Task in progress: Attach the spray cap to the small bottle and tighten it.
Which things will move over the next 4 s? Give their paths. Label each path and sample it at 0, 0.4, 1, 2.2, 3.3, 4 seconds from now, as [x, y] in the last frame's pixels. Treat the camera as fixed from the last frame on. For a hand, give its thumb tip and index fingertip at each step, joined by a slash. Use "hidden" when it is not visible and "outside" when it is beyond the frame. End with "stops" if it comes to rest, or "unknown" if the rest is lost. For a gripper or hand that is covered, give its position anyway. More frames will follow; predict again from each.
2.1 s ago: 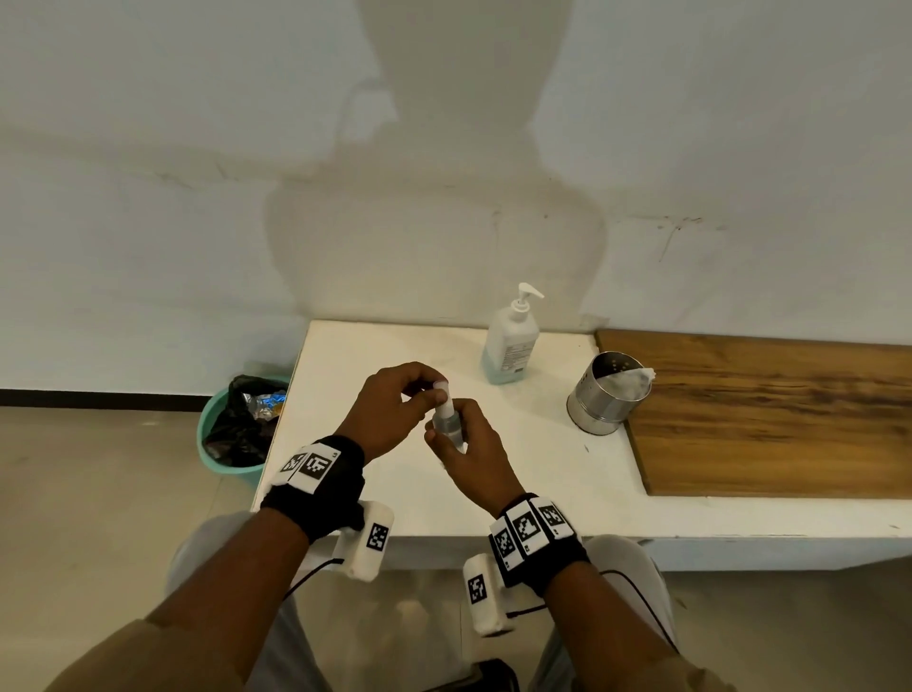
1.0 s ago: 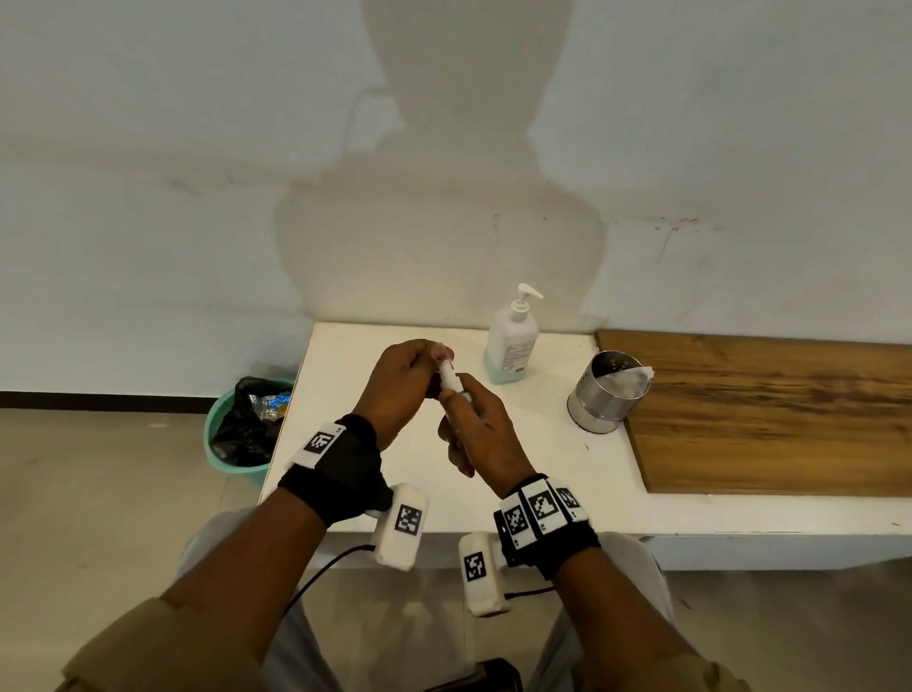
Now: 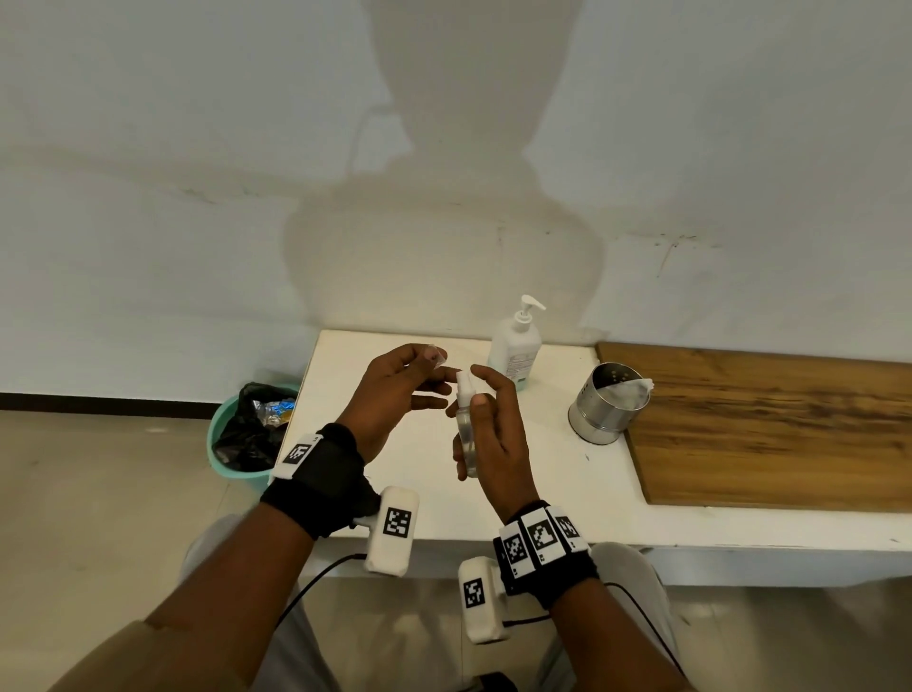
small clear spray bottle: [467, 429] [469, 418] [489, 407] [481, 410] [440, 439] hidden
small clear plastic cap: [436, 355] [442, 354] [448, 354] [440, 369] [407, 353] [416, 347]
left hand: [435, 350]/[448, 360] [440, 350]/[451, 359] [442, 346]/[455, 356] [446, 373]/[444, 377] [414, 356]/[408, 355] [424, 349]/[418, 350]
right hand: [478, 396]/[471, 371] [479, 393]/[468, 364] [481, 396]/[484, 366] [466, 422]/[474, 376] [435, 452]/[434, 413] [447, 451]/[446, 412]

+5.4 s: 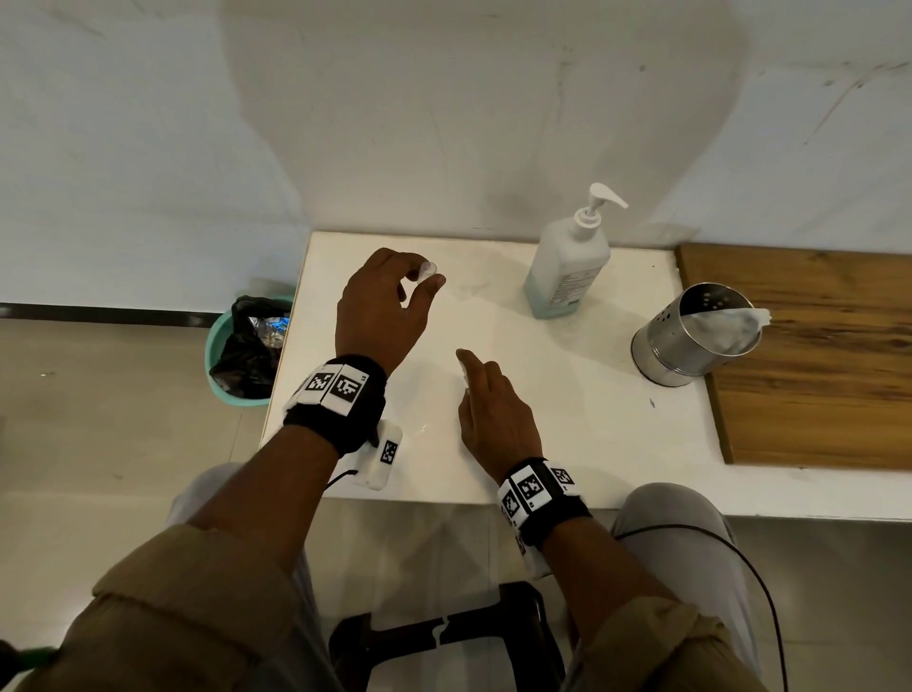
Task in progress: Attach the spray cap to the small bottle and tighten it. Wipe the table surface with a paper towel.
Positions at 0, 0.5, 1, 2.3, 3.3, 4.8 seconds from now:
small clear spray bottle: hidden [469, 381] [504, 401] [586, 329] [576, 336] [576, 336]
small clear plastic cap: [426, 271] [443, 306] [493, 356] [598, 314] stops
white paper towel: [727, 330] [727, 330] [727, 330] [727, 330] [726, 317] [555, 418]
left hand: [436, 273]/[429, 272] [451, 306]/[443, 300] [493, 345]/[491, 335] [515, 354]/[520, 349] [501, 330]/[505, 321] [425, 347]/[428, 333]
right hand: [467, 398]/[464, 354] [456, 383]/[468, 339] [484, 397]/[507, 334] [570, 339]/[612, 284] [717, 308]/[732, 309] [584, 414]/[572, 386]

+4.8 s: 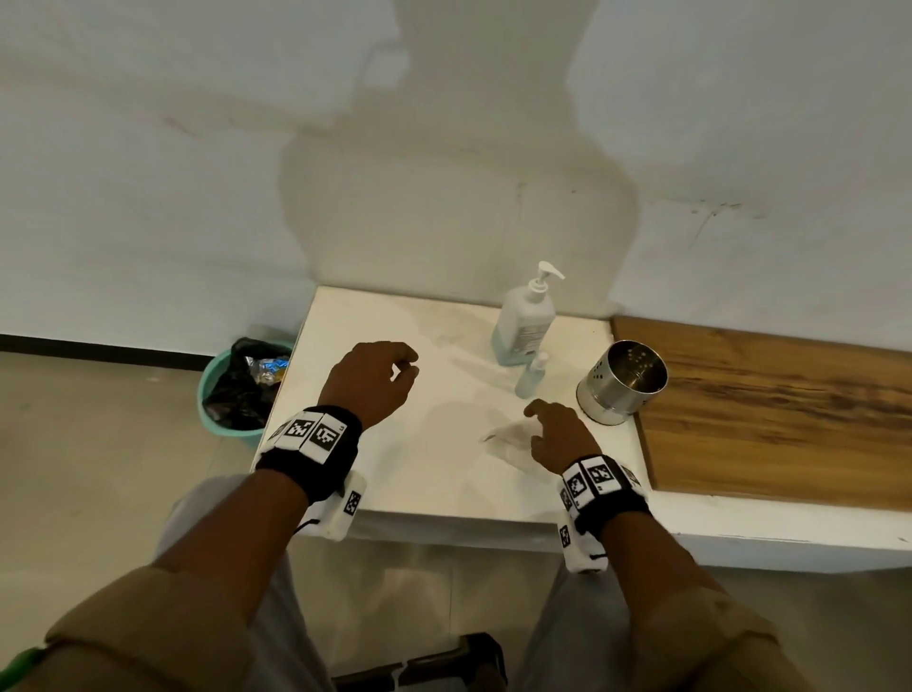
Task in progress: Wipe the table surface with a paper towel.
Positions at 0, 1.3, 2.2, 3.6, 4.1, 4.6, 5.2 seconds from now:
white paper towel: [513, 442] [433, 395] [400, 408] [382, 415] [364, 439] [398, 411] [356, 397]
left hand: [413, 368]/[415, 359] [364, 429]/[348, 360] [336, 461]/[344, 367] stops
right hand: [536, 438]/[527, 417] [434, 414]/[436, 406] [406, 438]/[417, 400] [387, 446]/[395, 413] [388, 471]/[374, 432] [434, 437]/[410, 411] [380, 405]/[363, 378]

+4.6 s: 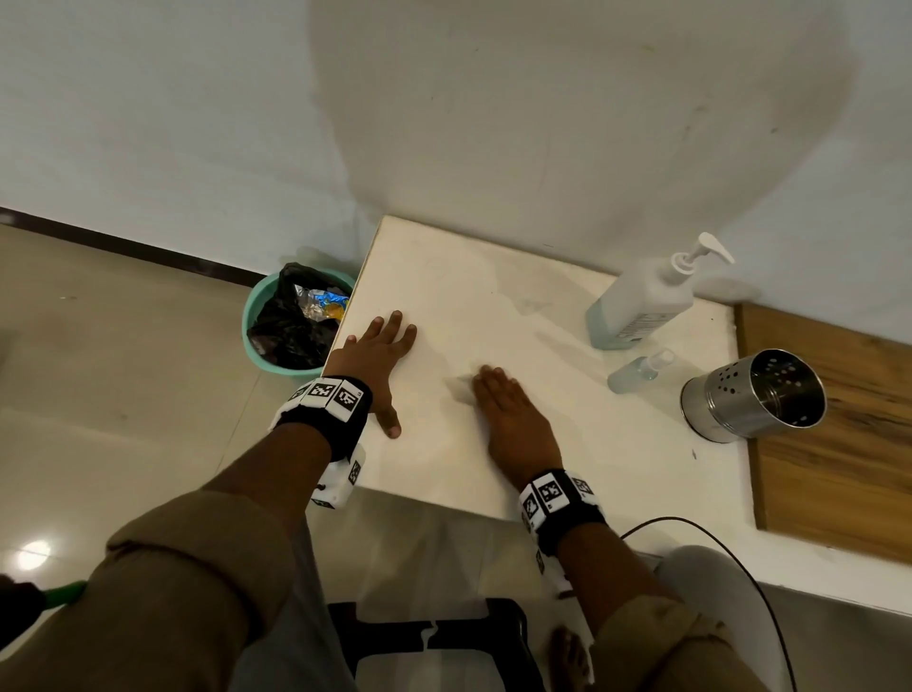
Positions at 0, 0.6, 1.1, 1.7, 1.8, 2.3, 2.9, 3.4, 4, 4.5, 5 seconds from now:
white paper towel: [466, 387] [422, 367] [477, 362] [468, 362] [483, 349] [449, 353] [469, 365] [495, 369] [399, 435] [456, 361] [475, 331]
right hand: [505, 424]/[479, 387] [449, 379]/[431, 342] [463, 390]/[453, 369] [478, 399]/[465, 355] [498, 377]/[487, 337] [442, 380]/[427, 343] [490, 400]/[474, 384] [520, 407]/[502, 390] [420, 487]/[408, 468] [483, 395]/[467, 382] [503, 354]/[490, 347]

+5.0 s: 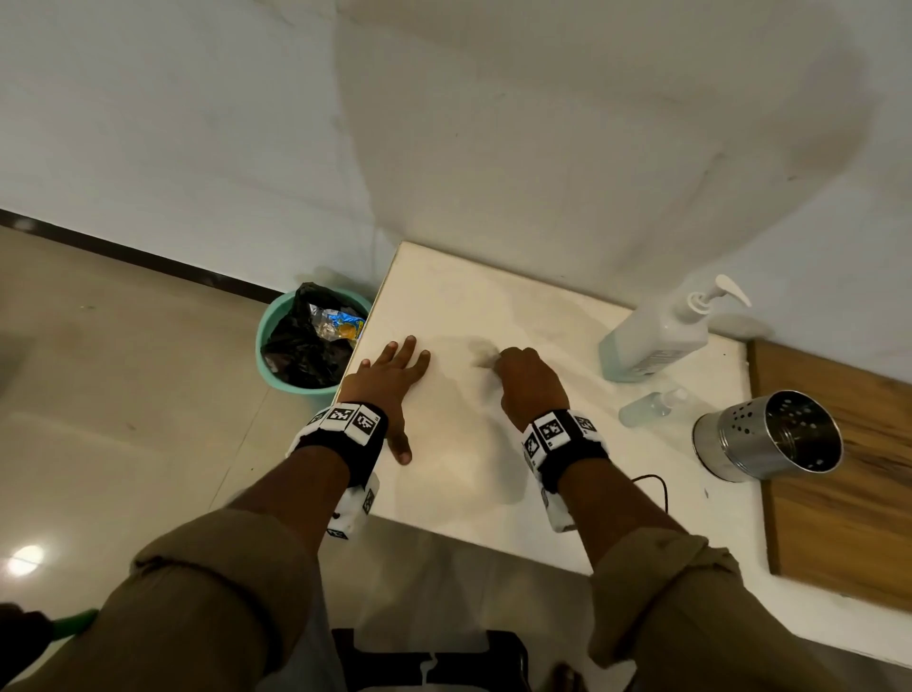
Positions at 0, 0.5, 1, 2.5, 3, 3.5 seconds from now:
white paper towel: [489, 360] [413, 454] [474, 435] [432, 516] [496, 455] [384, 348]
left hand: [401, 461]/[425, 350] [401, 460]/[423, 349] [402, 461]/[424, 350] [404, 462]/[419, 369] [485, 455]/[506, 436] [378, 337]/[374, 332]
right hand: [516, 384]/[503, 376] [446, 482]/[419, 458] [497, 437]/[476, 426] [449, 514]/[423, 503] [504, 445]/[488, 427] [454, 409]/[454, 378]

